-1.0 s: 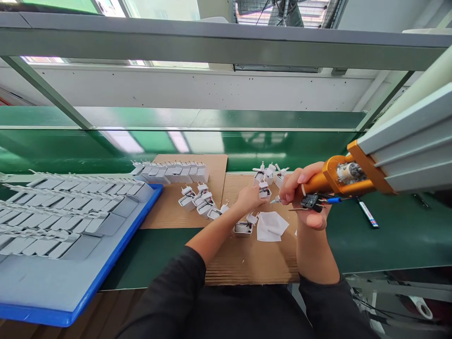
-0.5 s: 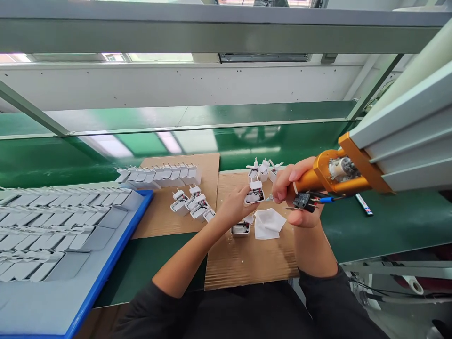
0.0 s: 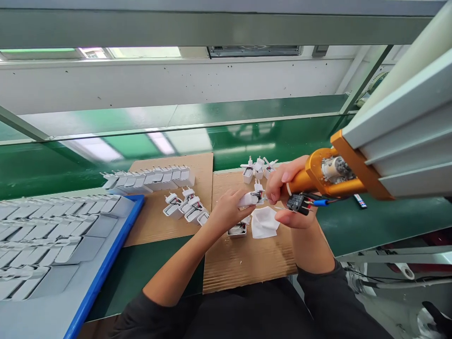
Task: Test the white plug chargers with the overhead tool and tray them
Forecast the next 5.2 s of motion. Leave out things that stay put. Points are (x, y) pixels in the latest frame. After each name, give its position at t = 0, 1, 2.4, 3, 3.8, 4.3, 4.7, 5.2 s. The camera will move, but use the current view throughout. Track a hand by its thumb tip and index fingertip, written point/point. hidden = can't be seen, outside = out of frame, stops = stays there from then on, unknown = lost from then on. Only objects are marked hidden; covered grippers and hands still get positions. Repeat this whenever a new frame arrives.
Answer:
white plug charger with open casing: (251, 198) (252, 199) (240, 204) (238, 206) stops
left hand: (253, 206)/(253, 198) (252, 206)/(253, 199) (246, 207)/(242, 196) (246, 215)/(237, 198) (248, 218)/(238, 199) stops
right hand: (271, 219)/(290, 197) (265, 210)/(283, 205) (226, 246)/(256, 197) (221, 253)/(246, 199) (227, 249)/(251, 205) (229, 248)/(249, 205) (228, 248)/(253, 202) (228, 252)/(253, 205)

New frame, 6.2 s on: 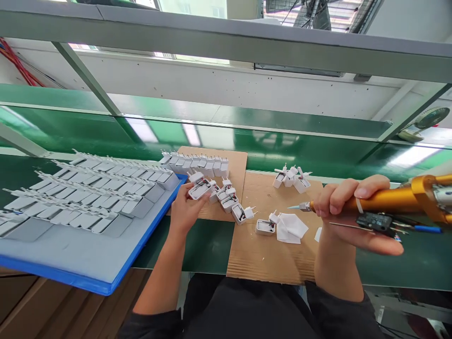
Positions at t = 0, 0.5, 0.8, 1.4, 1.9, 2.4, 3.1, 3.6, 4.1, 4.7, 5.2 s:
orange and silver pneumatic dispensing tool: (420, 198) (427, 175) (417, 169) (410, 169) (418, 180) (405, 181) (397, 179) (395, 179) (406, 181) outside outside
white plug charger with open casing: hidden (284, 178) (284, 178) (282, 175) (281, 189) (287, 199) (287, 201) (287, 201) (288, 201) (276, 203) (271, 204)
left hand: (209, 193)/(197, 186) (195, 191)/(180, 183) (280, 187)/(274, 169) (281, 183)/(276, 179) (272, 198)/(278, 185) (279, 208)/(286, 199) (281, 208)/(288, 198) (281, 210)/(287, 199) (281, 209)/(288, 199) (272, 213)/(274, 198) (278, 212)/(272, 200)
right hand: (401, 256)/(362, 204) (370, 218)/(354, 181) (363, 212)/(355, 176) (359, 208)/(353, 176) (330, 206)/(346, 197) (328, 207)/(331, 193) (324, 202)/(329, 200) (322, 204)/(333, 200) (329, 209)/(331, 194) (324, 216)/(346, 189) (313, 225)/(339, 190)

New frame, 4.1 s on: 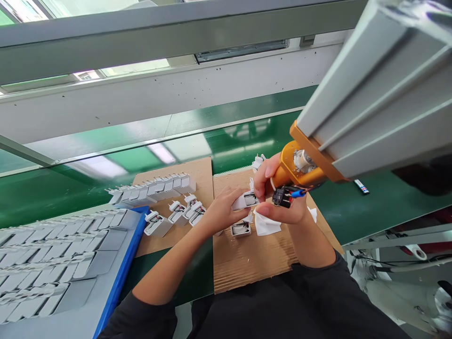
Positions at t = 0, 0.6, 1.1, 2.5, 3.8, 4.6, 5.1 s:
orange and silver pneumatic dispensing tool: (317, 153) (327, 158) hidden hidden (280, 210) (321, 128) (315, 132)
white plug charger with open casing: (246, 199) (235, 206) (228, 209) (233, 209) (194, 221) (160, 234) (160, 234)
left hand: (248, 207)/(253, 193) (239, 215)/(238, 199) (240, 214)/(235, 202) (243, 214)/(236, 194) (204, 223)/(199, 213) (194, 210)/(188, 202) (265, 170)/(256, 157)
right hand: (249, 213)/(260, 189) (225, 235)/(245, 191) (194, 263)/(218, 204) (206, 251)/(226, 211) (266, 320)/(247, 215) (297, 185)/(282, 156) (300, 181)/(285, 152)

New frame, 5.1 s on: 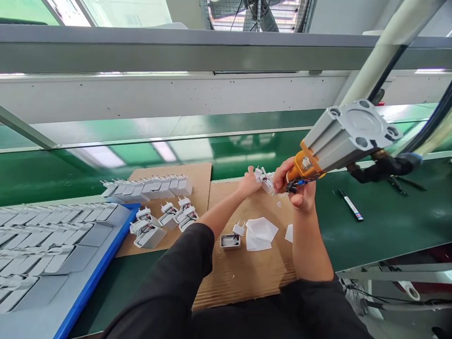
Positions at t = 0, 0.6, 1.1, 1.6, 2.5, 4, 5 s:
orange and silver pneumatic dispensing tool: (313, 158) (312, 160) (311, 159) (312, 159) (302, 175) (298, 174) hidden
white plug charger with open casing: (258, 176) (255, 181) (253, 183) (255, 183) (245, 203) (245, 204) (212, 212)
left hand: (262, 184)/(256, 170) (256, 189)/(253, 172) (252, 188)/(255, 178) (257, 192)/(255, 190) (244, 210)/(252, 199) (246, 212)/(253, 200) (226, 215)/(222, 198)
right hand: (295, 203)/(284, 172) (291, 203)/(282, 171) (291, 205)/(280, 172) (284, 206)/(282, 172) (250, 212)/(268, 196) (252, 211)/(264, 195) (171, 248)/(193, 208)

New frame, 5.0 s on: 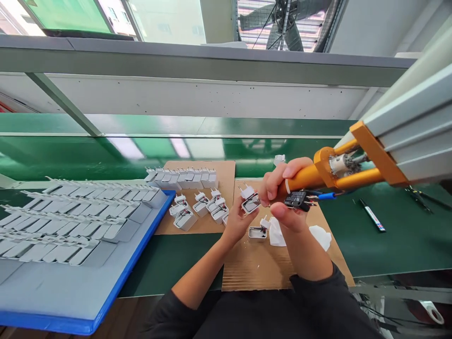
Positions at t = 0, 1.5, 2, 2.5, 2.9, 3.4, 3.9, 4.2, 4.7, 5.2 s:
orange and silver pneumatic dispensing tool: (367, 157) (361, 163) (359, 162) (356, 163) (355, 164) (347, 177) (333, 182) (340, 182) (368, 166) (350, 172)
white plug charger with open casing: (251, 202) (253, 204) (253, 204) (253, 204) (254, 204) (247, 200) (150, 211) (156, 220) (163, 217) (171, 214)
white plug charger with open casing: (280, 161) (280, 161) (280, 161) (280, 161) (280, 161) (280, 161) (280, 161) (280, 161) (280, 161) (244, 161)
left hand: (259, 207)/(254, 192) (262, 212)/(258, 193) (263, 213)/(259, 194) (263, 213)/(259, 194) (264, 212)/(259, 193) (250, 209)/(250, 197) (159, 214)/(142, 208) (168, 221)/(151, 219) (195, 189)/(186, 181) (248, 161)/(238, 156)
right hand: (268, 209)/(285, 182) (271, 205)/(292, 183) (272, 206)/(291, 183) (271, 204)/(290, 183) (275, 211)/(291, 184) (293, 226)/(297, 186) (332, 216)/(314, 183) (337, 223)/(317, 183) (344, 211)/(322, 176) (330, 208)/(321, 176)

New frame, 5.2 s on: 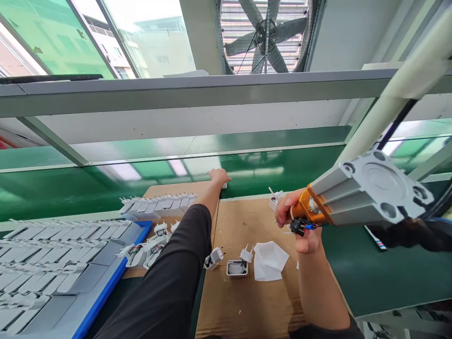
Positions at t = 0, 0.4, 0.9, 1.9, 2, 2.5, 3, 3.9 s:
orange and silver pneumatic dispensing tool: (320, 202) (323, 199) (325, 198) (322, 200) (322, 197) (323, 198) (336, 215) (315, 218)
white plug charger with open casing: (224, 184) (245, 202) (248, 209) (249, 205) (250, 206) (248, 207) (240, 216) (234, 232)
left hand: (234, 180)/(225, 175) (240, 202)/(250, 201) (237, 215)/(244, 193) (254, 215)/(250, 194) (252, 215)/(254, 192) (250, 218)/(249, 205) (240, 226)/(241, 211) (233, 243)/(238, 225)
right hand: (299, 252)/(290, 206) (300, 246)/(291, 204) (300, 255)/(288, 205) (299, 256)/(287, 208) (298, 255)/(287, 208) (297, 251)/(287, 208) (274, 263)/(284, 223) (230, 268)/(254, 244)

